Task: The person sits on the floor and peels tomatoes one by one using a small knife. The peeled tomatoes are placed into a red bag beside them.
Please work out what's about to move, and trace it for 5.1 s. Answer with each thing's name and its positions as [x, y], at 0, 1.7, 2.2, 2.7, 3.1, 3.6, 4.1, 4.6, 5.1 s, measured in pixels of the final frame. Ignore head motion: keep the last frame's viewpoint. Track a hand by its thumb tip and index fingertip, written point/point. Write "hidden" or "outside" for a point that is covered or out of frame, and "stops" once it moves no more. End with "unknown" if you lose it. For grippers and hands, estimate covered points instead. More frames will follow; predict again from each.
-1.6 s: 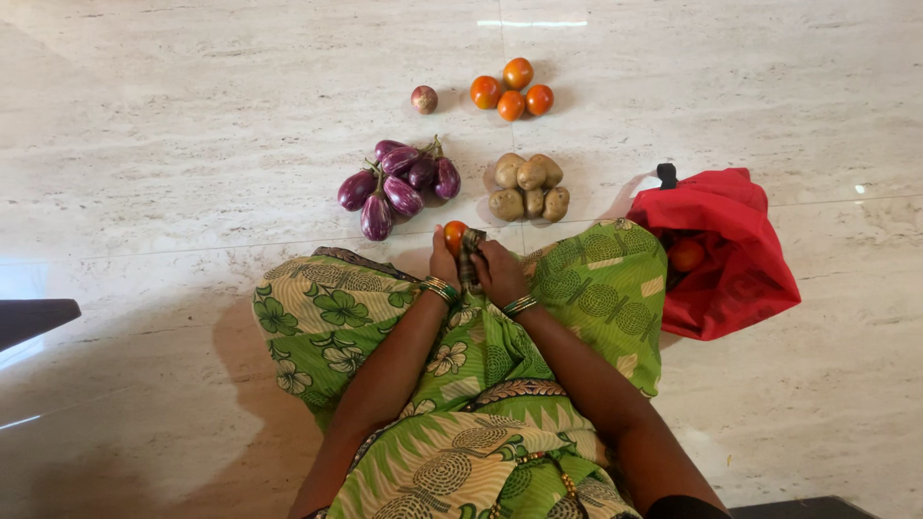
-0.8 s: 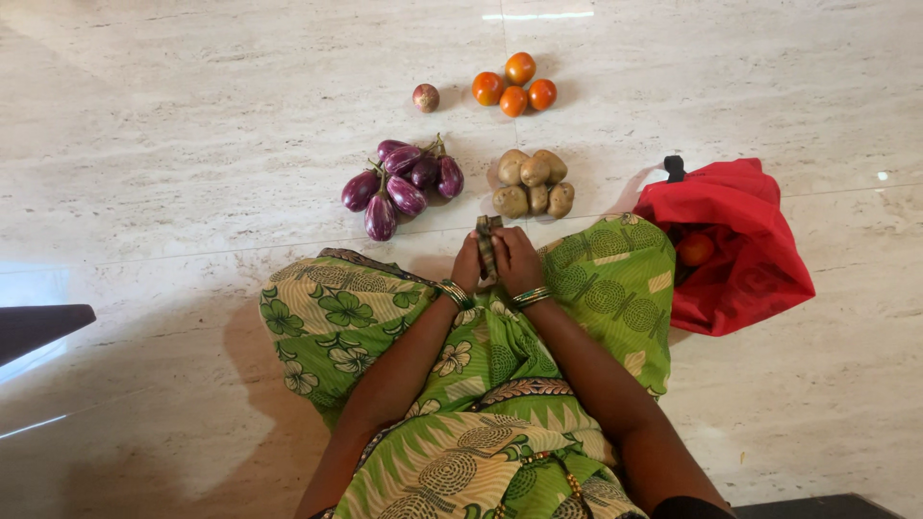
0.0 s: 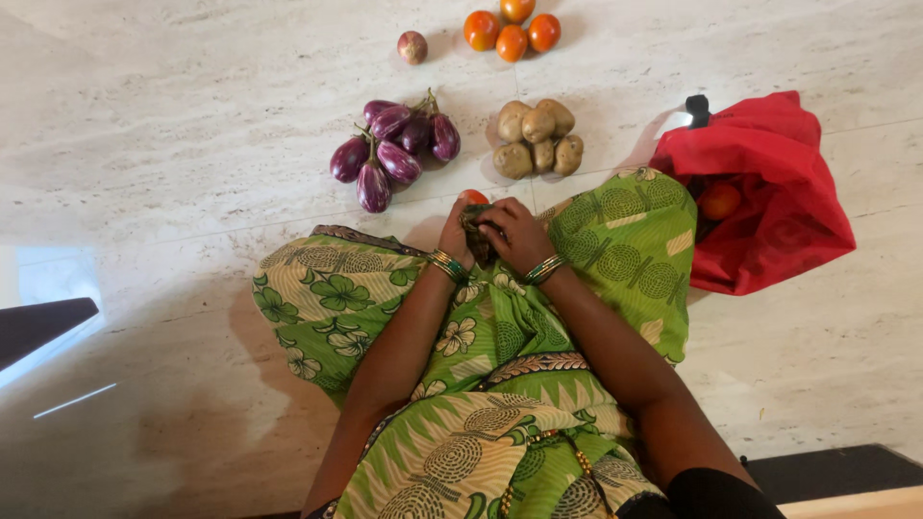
orange-red tomato: [473, 203] hidden hidden hidden hidden [506, 14] stops
orange-red tomato: [720, 200] [720, 200] [720, 200] [720, 200] [720, 200] [686, 170] [726, 204] [433, 211] [437, 213]
small green checkered cloth: [477, 228] [516, 215] [511, 220] [477, 220] [519, 172] [630, 198] [735, 223] [464, 216] [481, 178]
left hand: [461, 191]/[478, 202] [484, 186]/[503, 206] [479, 186]/[501, 200] [473, 211]/[476, 205] [450, 223]/[444, 216] [463, 218]/[462, 218] [471, 217]/[472, 218] [417, 187]/[440, 190] [426, 187]/[448, 205]
right hand: [486, 228]/[486, 216] [529, 22]/outside [534, 94]/[541, 75] [477, 236]/[480, 201] [523, 187]/[532, 165] [670, 185]/[715, 149] [713, 202]/[753, 196] [444, 231]/[448, 205] [479, 179]/[479, 170]

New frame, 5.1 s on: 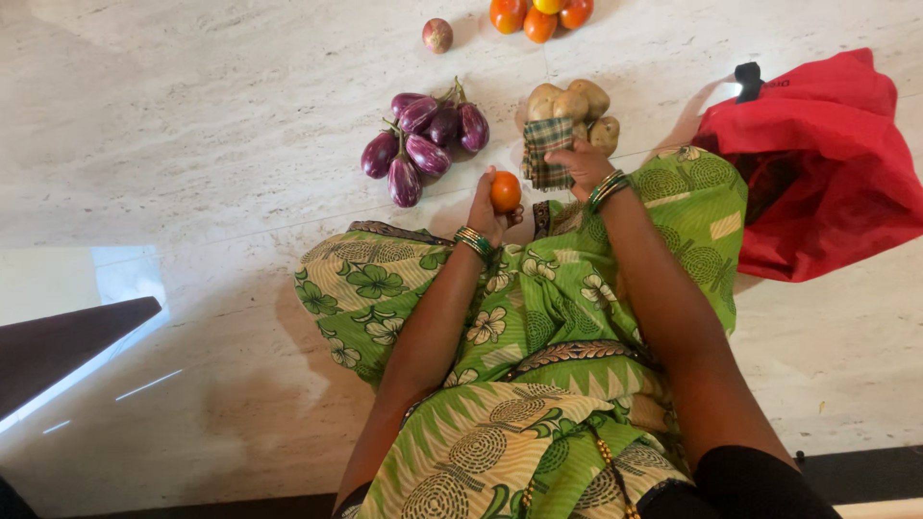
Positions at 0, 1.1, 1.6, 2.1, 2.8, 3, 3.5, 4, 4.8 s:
orange-red tomato: [503, 192] hidden [511, 184] [514, 192] [510, 191] [486, 180] [512, 188] stops
small green checkered cloth: [548, 151] [502, 174] [524, 179] [514, 163] [514, 164] [502, 170] [511, 158] [500, 171] [519, 154]
left hand: [491, 167]/[514, 183] [478, 171]/[488, 172] [495, 169]/[502, 165] [502, 174]/[513, 173] [499, 172]/[505, 173] [465, 168]/[490, 167] [498, 168]/[505, 171] [477, 165]/[501, 165] [488, 164]/[509, 164]
right hand: [546, 154]/[546, 143] [505, 192]/[498, 168] [525, 159]/[511, 172] [520, 157]/[512, 173] [515, 160]/[506, 184] [504, 181]/[497, 165] [518, 154]/[512, 176] [500, 183]/[499, 162] [522, 152]/[517, 175]

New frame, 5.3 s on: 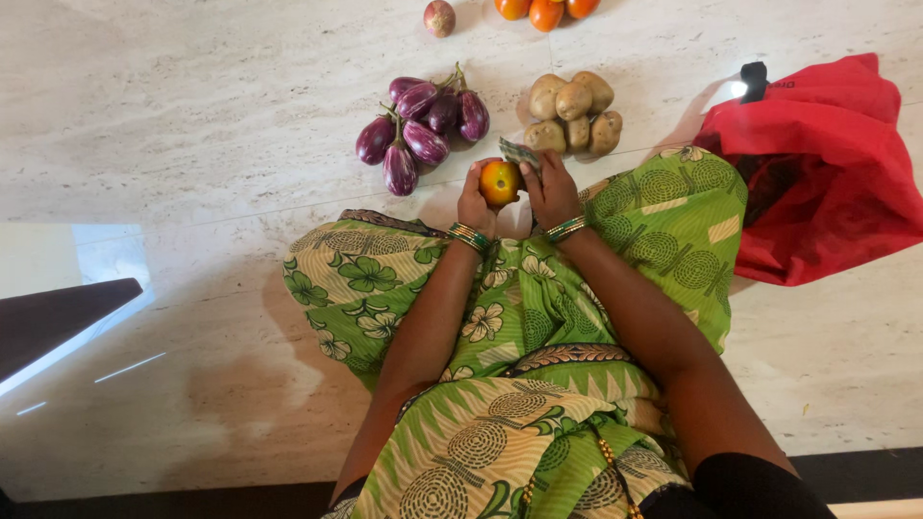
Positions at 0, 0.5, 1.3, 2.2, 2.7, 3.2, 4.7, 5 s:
orange-red tomato: [499, 182] [486, 180] [492, 189] [494, 187] [495, 187] [517, 204] [504, 184] [507, 183]
small green checkered cloth: [521, 156] [499, 180] [523, 168] [488, 186] [505, 167] [514, 169] [514, 150] [493, 170]
left hand: [472, 165]/[496, 162] [464, 169]/[482, 165] [469, 170]/[488, 170] [458, 177]/[485, 181] [473, 173]/[496, 184] [502, 182]/[509, 184] [481, 168]/[500, 165] [481, 170]/[496, 161]
right hand: [525, 167]/[527, 151] [503, 207]/[494, 186] [532, 179]/[527, 162] [490, 199]/[482, 178] [512, 181]/[502, 166] [517, 165]/[508, 175] [520, 163]/[513, 169] [496, 190]/[490, 163]

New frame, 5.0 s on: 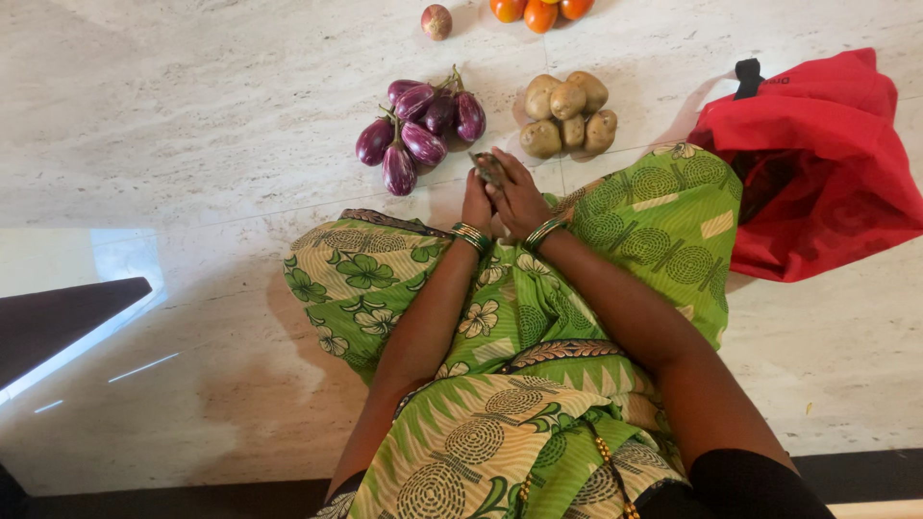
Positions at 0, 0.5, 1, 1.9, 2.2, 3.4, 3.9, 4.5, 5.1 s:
small green checkered cloth: [487, 169] [503, 157] [500, 166] [518, 154] [470, 188] [516, 151] [513, 153] [516, 151] [484, 177]
left hand: [476, 171]/[492, 163] [493, 162]/[511, 164] [491, 165]/[514, 163] [494, 169]/[512, 168] [457, 166]/[487, 160] [479, 162]/[504, 163] [495, 168]/[515, 168] [498, 169]/[513, 170] [479, 163]/[506, 165]
right hand: [490, 187]/[485, 161] [511, 170]/[504, 154] [503, 183]/[497, 160] [527, 155]/[516, 172] [480, 206]/[472, 175] [519, 164]/[524, 181] [518, 163]/[517, 172] [518, 165]/[530, 167] [490, 203]/[482, 183]

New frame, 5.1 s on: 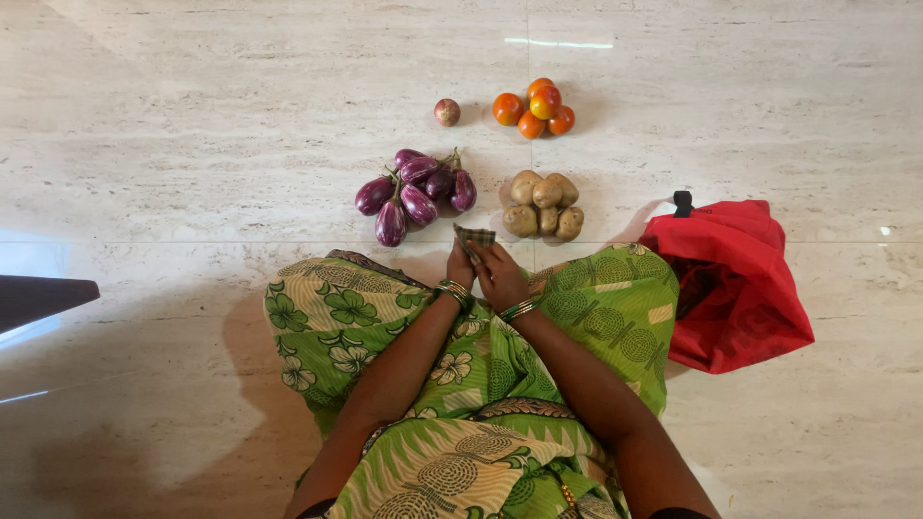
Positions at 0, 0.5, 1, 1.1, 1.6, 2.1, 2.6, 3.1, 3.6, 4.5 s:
orange-red tomato: [484, 256] [479, 254] [482, 257] [487, 255] [469, 251] [452, 247] [482, 256] [487, 258] hidden hidden
small green checkered cloth: [475, 238] [491, 228] [492, 232] [498, 229] [473, 241] [464, 246] [495, 224] [497, 228] [472, 237] [476, 258]
left hand: [457, 234]/[478, 242] [463, 229]/[483, 241] [473, 236]/[484, 245] [477, 237]/[486, 245] [453, 233]/[480, 244] [439, 233]/[466, 242] [465, 233]/[483, 246] [472, 240]/[484, 249] [452, 233]/[476, 252] [478, 250]/[483, 242]
right hand: [477, 260]/[471, 242] [493, 244]/[498, 249] [490, 249]/[492, 251] [500, 242]/[501, 253] [475, 262]/[475, 255] [469, 269]/[474, 264] [492, 246]/[496, 255] [499, 244]/[498, 253] [474, 259]/[477, 257] [478, 247]/[476, 234]

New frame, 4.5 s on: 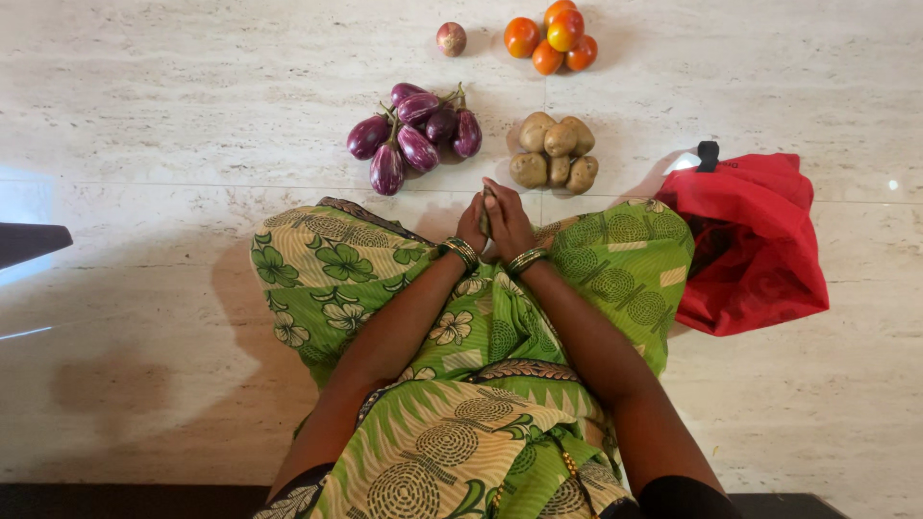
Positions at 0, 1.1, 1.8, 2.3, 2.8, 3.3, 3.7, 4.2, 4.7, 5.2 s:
orange-red tomato: hidden hidden [475, 218] [491, 232] [482, 232] [473, 232] [480, 239] [490, 250] stops
small green checkered cloth: [486, 211] [487, 215] [485, 213] [503, 224] [485, 212] [491, 221] [480, 217] [495, 230] [482, 219] [500, 230]
left hand: [488, 198]/[493, 189] [476, 196]/[496, 206] [465, 197]/[491, 206] [488, 213]/[500, 215] [469, 209]/[489, 214] [462, 206]/[483, 212] [471, 219]/[484, 218] [484, 226]/[499, 232] [461, 218]/[481, 219] [478, 224]/[494, 232]
right hand: [489, 199]/[487, 183] [492, 201]/[489, 196] [495, 197]/[489, 191] [499, 195]/[487, 198] [484, 203]/[489, 199] [494, 194]/[477, 197] [481, 207]/[487, 201] [487, 202]/[476, 209] [479, 211]/[485, 209] [492, 198]/[478, 205]

